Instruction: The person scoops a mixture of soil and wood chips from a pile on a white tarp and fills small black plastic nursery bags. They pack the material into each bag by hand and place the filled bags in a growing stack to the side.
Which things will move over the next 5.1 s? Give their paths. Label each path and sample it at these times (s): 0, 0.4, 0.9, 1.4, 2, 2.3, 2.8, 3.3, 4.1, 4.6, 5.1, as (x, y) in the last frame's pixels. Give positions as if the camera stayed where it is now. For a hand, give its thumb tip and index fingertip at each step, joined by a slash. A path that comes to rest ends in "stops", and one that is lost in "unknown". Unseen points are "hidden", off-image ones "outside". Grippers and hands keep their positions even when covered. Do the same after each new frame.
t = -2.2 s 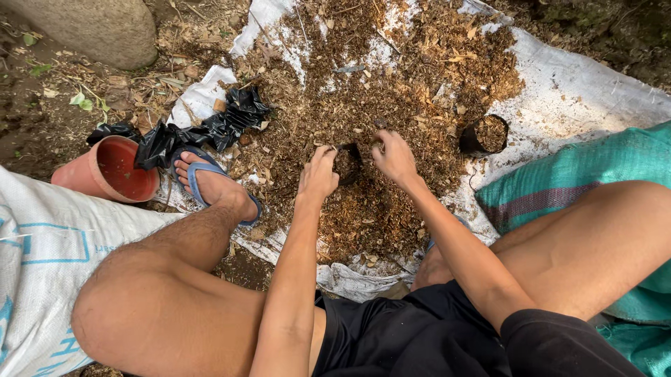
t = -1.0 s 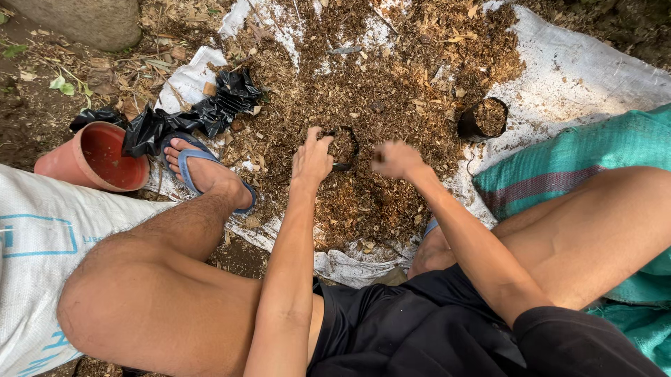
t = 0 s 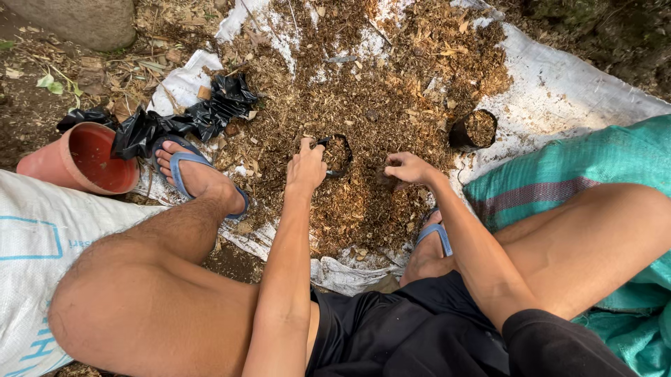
small black plastic nursery bag: (334, 155) (332, 153) (330, 151) (338, 154) (340, 153) (338, 153) (339, 154) (344, 159) (346, 157) (349, 161) (348, 163)
small dark lump of soil: (387, 178) (385, 94) (377, 23) stops
left hand: (318, 166)/(320, 152) (313, 164)/(316, 142) (310, 162)/(312, 140) (319, 162)/(323, 137) (324, 164)/(327, 137) (324, 166)/(327, 144) (319, 154)/(311, 153) (328, 154)/(318, 163) (331, 152)/(322, 155) (335, 152)/(332, 145) (336, 162)/(330, 174)
right hand: (388, 173)/(386, 168) (402, 114)/(397, 108) (352, 138)/(344, 114) (359, 169)/(357, 145) (361, 131)/(357, 130) (345, 153)/(341, 146) (360, 150)/(369, 147) (368, 147)/(369, 154) (384, 191)/(380, 169) (375, 150)/(369, 144) (363, 165)/(366, 155)

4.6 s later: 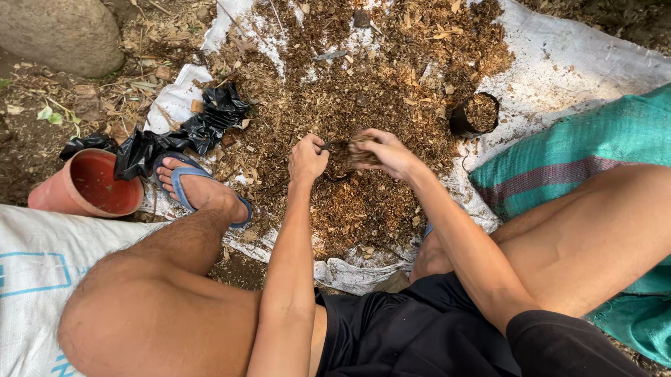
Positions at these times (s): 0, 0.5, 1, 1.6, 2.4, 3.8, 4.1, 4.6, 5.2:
small black plastic nursery bag: (339, 159) (338, 161) (345, 149) (347, 161) (351, 152) stops
left hand: (324, 152)/(320, 145) (326, 162)/(321, 174) (327, 153)/(321, 165) (330, 153)/(328, 161) (332, 150)/(325, 150) (331, 155)/(327, 166) (328, 160)/(327, 168) (327, 157)/(324, 168) (338, 165)/(324, 147)
right hand: (361, 146)/(355, 141) (351, 163)/(354, 152) (361, 151)/(367, 155) (375, 201)/(371, 173) (380, 187)/(372, 162) (371, 148)/(373, 154) (367, 152)/(374, 153) (364, 148)/(368, 154) (382, 169)/(383, 162)

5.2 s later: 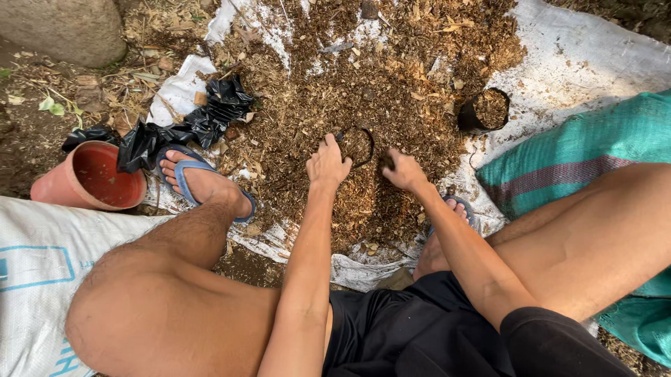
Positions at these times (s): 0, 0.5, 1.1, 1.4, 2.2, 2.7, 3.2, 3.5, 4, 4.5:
left hand: (342, 161)/(328, 142) (347, 157)/(343, 146) (340, 154)/(327, 147) (337, 150)/(334, 160) (339, 143)/(331, 137) (331, 143)/(330, 142) (337, 141)/(334, 134) (343, 152)/(340, 141) (339, 138)/(336, 139) (344, 155)/(335, 162)
right hand: (386, 166)/(387, 158) (380, 147)/(376, 135) (377, 148)/(383, 139) (377, 143)/(382, 150) (376, 185)/(379, 171) (379, 197)/(372, 182) (370, 151)/(366, 133) (370, 158)/(367, 143) (368, 152)/(367, 138) (380, 148)/(379, 138)

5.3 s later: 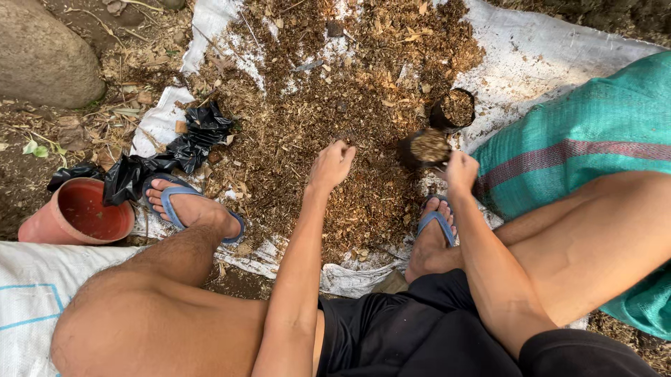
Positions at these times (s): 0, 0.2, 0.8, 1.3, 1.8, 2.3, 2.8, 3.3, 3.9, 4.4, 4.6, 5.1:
small black plastic nursery bag: (426, 149) (457, 149) (441, 146) stops
small black plastic nursery bag: (190, 151) (190, 151) (190, 151) (172, 154) (349, 131) (359, 156) (355, 153) (381, 150) (390, 152) (364, 165) (365, 169) (373, 165)
left hand: (351, 149)/(346, 159) (330, 162)/(330, 168) (282, 182)/(270, 175) (193, 162)/(195, 165) (335, 127)/(343, 121) (341, 163)/(333, 147) (337, 156)/(333, 155) (372, 162)/(365, 154) (386, 174)/(381, 173) (334, 140)/(356, 146) (339, 137)/(358, 145) (346, 142)/(360, 153)
right hand: (456, 151)/(445, 156) (486, 155)/(476, 164) (437, 163)/(432, 167) (396, 159)/(395, 159) (348, 150)/(360, 115) (372, 149)/(370, 135) (361, 152)/(372, 142) (375, 155)/(370, 150) (374, 167)/(374, 164) (349, 169)/(346, 167) (352, 168)/(349, 165) (359, 166)/(357, 159)

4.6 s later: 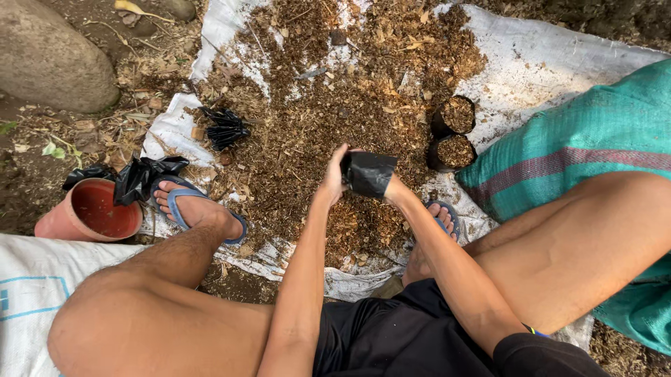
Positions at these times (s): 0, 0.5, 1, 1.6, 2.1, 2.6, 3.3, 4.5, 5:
small black plastic nursery bag: (369, 174) (378, 171) (368, 162) (365, 163) (367, 182) (336, 183) (291, 157) (195, 118) (202, 121)
left hand: (345, 142)/(364, 151) (351, 147)/(366, 158) (346, 145)/(359, 141) (343, 162)/(347, 158) (355, 166)/(354, 162) (324, 179)/(326, 172) (284, 165)/(290, 148) (200, 143)/(185, 131) (206, 144)/(190, 132)
right hand: (357, 173)/(355, 170) (365, 171)/(363, 164) (369, 161)/(360, 160) (362, 164)/(361, 157) (363, 193)/(356, 188) (355, 157)/(348, 156) (334, 107)/(327, 95) (292, 82)/(290, 65) (300, 148)/(290, 130)

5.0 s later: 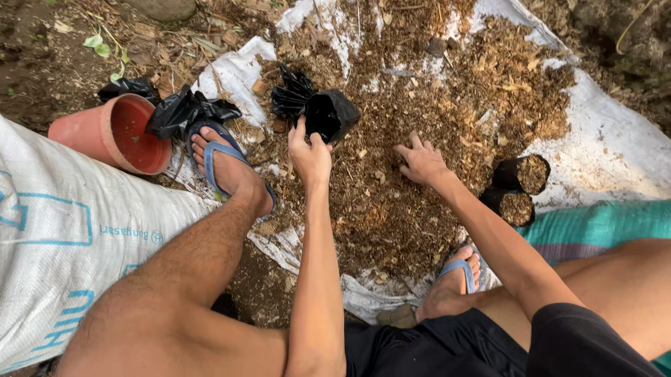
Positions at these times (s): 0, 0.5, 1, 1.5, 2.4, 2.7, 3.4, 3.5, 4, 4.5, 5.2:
small black plastic nursery bag: (330, 116) (353, 129) (371, 145) (394, 175) (404, 172) (411, 194) (421, 199) (420, 200) (418, 200) (422, 204) (422, 204)
left hand: (313, 136)/(300, 115) (333, 146)/(324, 124) (351, 156)/(346, 134) (375, 176)/(375, 155) (385, 178)/(383, 154) (394, 194)/(400, 173) (410, 211)/(415, 184) (405, 212)/(414, 184) (403, 214)/(408, 188) (405, 212)/(417, 185) (405, 208)/(405, 192)
right hand: (394, 171)/(389, 147) (380, 217)/(372, 191) (384, 212)/(388, 185) (410, 217)/(409, 187) (392, 233)/(386, 203) (429, 212)/(428, 194) (451, 180)/(436, 181) (455, 182)/(442, 180) (422, 242)/(430, 215) (464, 183)/(459, 183) (449, 210)/(450, 197)

